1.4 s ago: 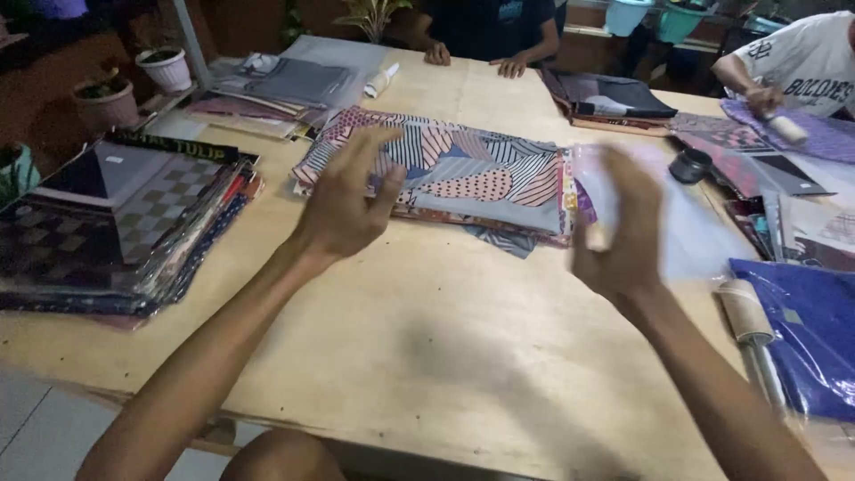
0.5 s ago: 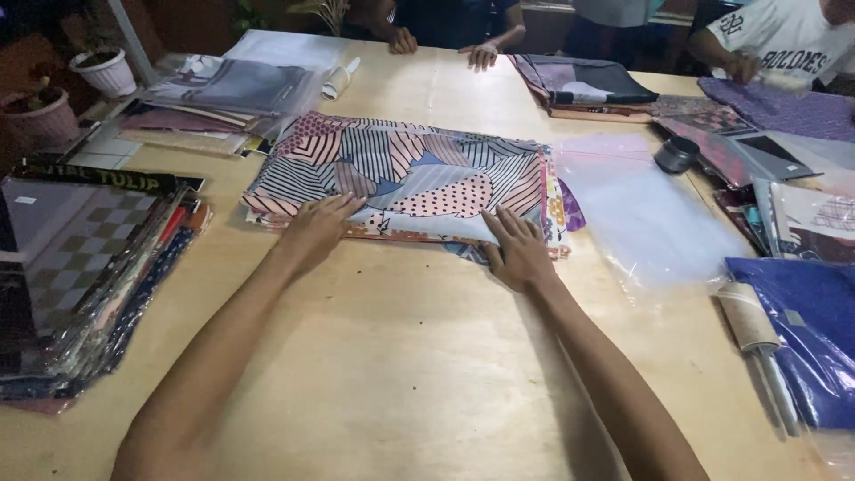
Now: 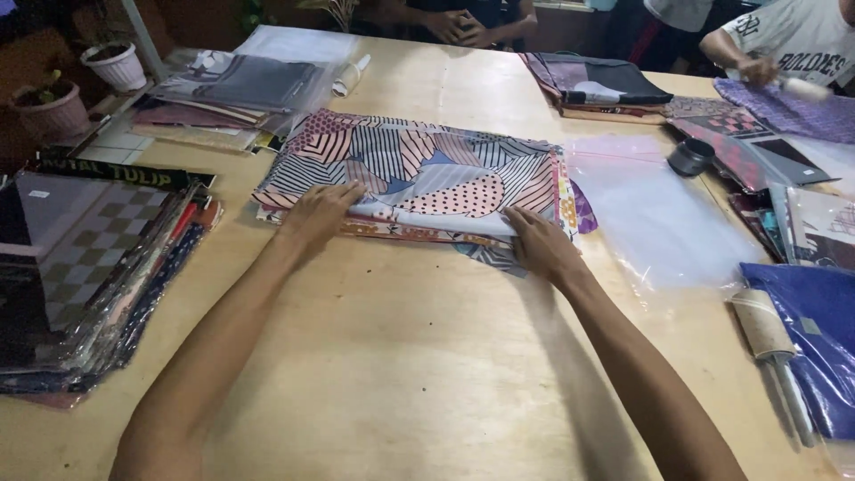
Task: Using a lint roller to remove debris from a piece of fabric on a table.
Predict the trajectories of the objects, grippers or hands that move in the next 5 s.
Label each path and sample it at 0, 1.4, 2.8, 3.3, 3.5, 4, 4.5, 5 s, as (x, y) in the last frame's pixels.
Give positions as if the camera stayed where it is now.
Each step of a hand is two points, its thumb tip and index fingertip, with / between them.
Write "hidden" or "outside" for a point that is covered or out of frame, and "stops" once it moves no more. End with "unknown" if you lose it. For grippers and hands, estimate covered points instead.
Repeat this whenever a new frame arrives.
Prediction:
grey scarf with pink leaf pattern: (414, 174) (421, 173) (510, 249) outside outside outside (437, 405) (430, 395)
left hand: (346, 213)/(367, 189) (381, 225)/(377, 187) (319, 229)/(331, 204) (271, 440)/(279, 409) (220, 474)/(245, 458) (141, 285)/(158, 271) (285, 288)/(279, 279) (276, 298)/(273, 282)
right hand: (520, 236)/(503, 207) (554, 225)/(548, 213) (721, 179)/(732, 174) outside outside outside (600, 331)/(608, 329) (588, 319)/(598, 318)

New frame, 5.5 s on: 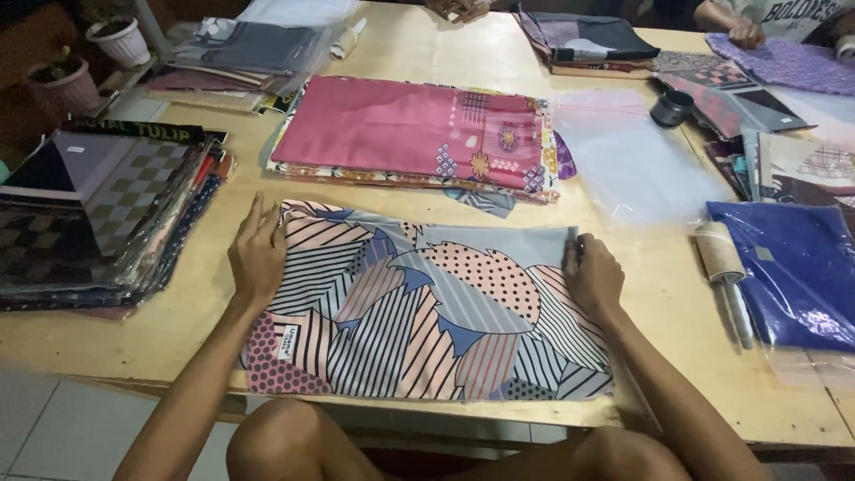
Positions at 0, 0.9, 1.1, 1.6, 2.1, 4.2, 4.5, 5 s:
grey scarf with pink leaf pattern: (427, 307) (434, 313) (444, 315) (486, 311) (482, 312) (379, 300) (368, 308) (381, 284)
left hand: (283, 225)/(278, 204) (356, 203)/(353, 202) (532, 226)/(504, 200) (392, 227)/(388, 231) (293, 260)/(275, 262) (239, 200)/(236, 183) (403, 249)/(394, 235) (402, 205)/(403, 198)
right hand: (568, 246)/(577, 246) (554, 245)/(585, 219) (553, 246)/(529, 231) (724, 272)/(716, 276) (712, 299)/(704, 284) (649, 278)/(673, 283) (650, 266)/(669, 271) (661, 257)/(671, 266)

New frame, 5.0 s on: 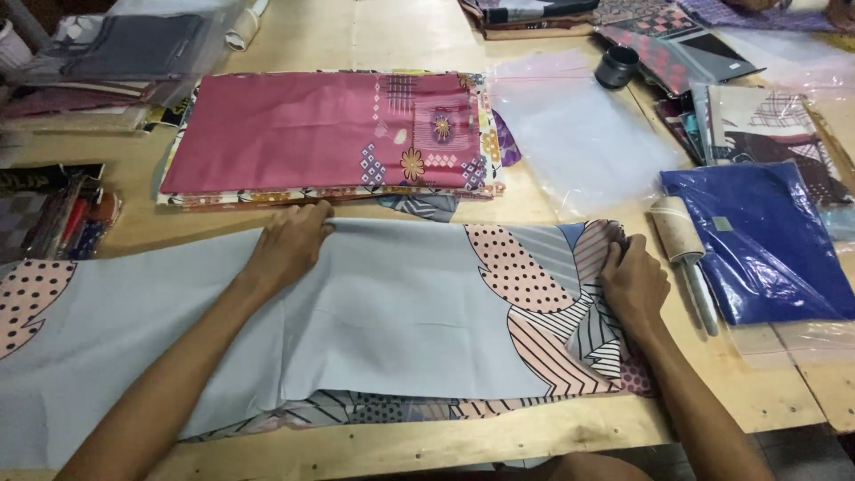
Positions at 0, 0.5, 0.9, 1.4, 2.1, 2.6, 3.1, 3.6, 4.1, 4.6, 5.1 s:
left hand: (325, 228)/(327, 218) (344, 306)/(335, 261) (334, 380)/(330, 317) (280, 419)/(288, 359) (271, 437)/(291, 387) (287, 371)/(306, 347) (404, 288)/(389, 253) (409, 297)/(392, 251) (445, 383)/(457, 315) (432, 408)/(459, 343) (423, 419)/(456, 369)
right hand: (614, 246)/(626, 252) (618, 266)/(636, 253) (624, 325)/(638, 308) (595, 361)/(610, 337) (670, 373)/(688, 362) (650, 315)/(682, 303) (595, 226)/(618, 229) (595, 220)/(630, 215) (630, 311)/(662, 286) (641, 326)/(666, 306) (645, 343)/(658, 318)

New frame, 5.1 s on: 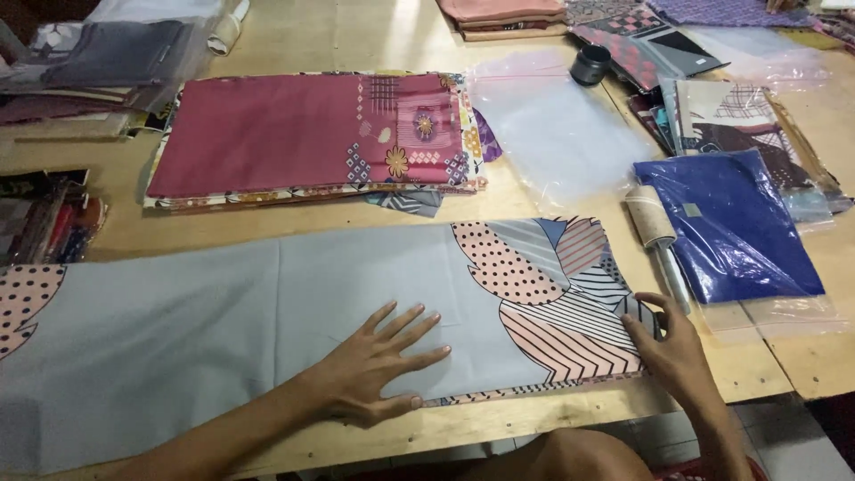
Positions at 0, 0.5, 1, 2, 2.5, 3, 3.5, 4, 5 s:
grey scarf with pink leaf pattern: (297, 325) (292, 325) (291, 325) (268, 328) stops
lint roller with grey handle: (656, 234) (656, 234) (656, 234) (648, 227) (626, 230) (342, 360) (466, 320) (612, 302) (408, 331)
left hand: (418, 400)/(449, 353) (395, 329)/(405, 300) (371, 292)/(343, 249) (351, 308)/(323, 263) (333, 332)/(305, 276) (309, 366)/(294, 304) (315, 394)/(294, 319) (314, 391)/(290, 314) (332, 387)/(307, 312)
right hand: (625, 322)/(637, 298) (535, 279)/(553, 238) (549, 261)/(568, 232) (610, 265)/(645, 240) (613, 258)/(633, 264) (355, 408)/(371, 406) (473, 382)/(497, 366) (608, 345)/(630, 363) (425, 375)/(446, 379)

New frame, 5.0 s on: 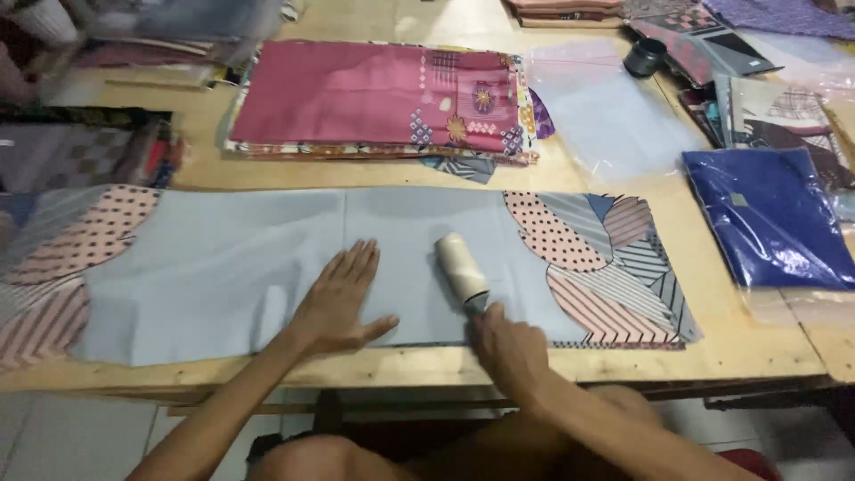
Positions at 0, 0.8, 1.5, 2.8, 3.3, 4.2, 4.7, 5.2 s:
lint roller with grey handle: (466, 281) (669, 277) (446, 298) (476, 233) (458, 219) (639, 216) (428, 219) (467, 213)
left hand: (397, 318)/(377, 252) (391, 324)/(375, 258) (402, 322)/(387, 244) (405, 246)/(391, 215) (420, 232)/(395, 198) (423, 238)/(399, 198) (409, 226)/(401, 193) (416, 225)/(401, 192)
right hand: (478, 322)/(495, 329) (653, 302)/(668, 326) (451, 339)/(471, 353) (482, 270)/(494, 284) (467, 253)/(477, 272) (634, 250)/(650, 250) (430, 255)/(443, 265) (470, 246)/(482, 263)

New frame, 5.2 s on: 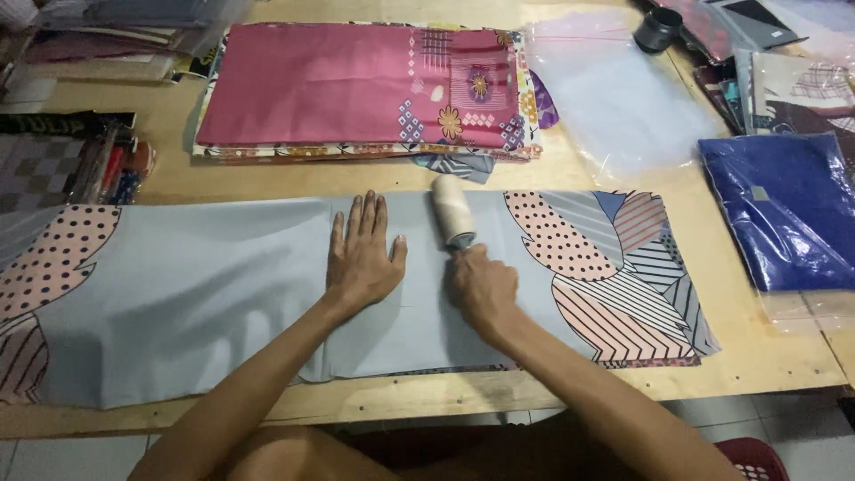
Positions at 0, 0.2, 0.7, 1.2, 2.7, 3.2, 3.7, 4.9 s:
lint roller with grey handle: (454, 222) (516, 213) (648, 220) (420, 225) (633, 213) (395, 246) (425, 234) (634, 211)
left hand: (399, 239)/(380, 202) (399, 240)/(380, 202) (398, 238)/(378, 203) (385, 235)/(379, 200) (395, 241)/(378, 207) (370, 257)/(364, 216) (382, 252)/(368, 215) (387, 257)/(372, 221)
right hand: (460, 257)/(473, 274) (522, 249)/(531, 266) (641, 243)/(654, 268) (428, 269)/(446, 277) (615, 251)/(628, 255) (401, 287)/(420, 291) (432, 273)/(449, 286) (625, 245)/(645, 255)

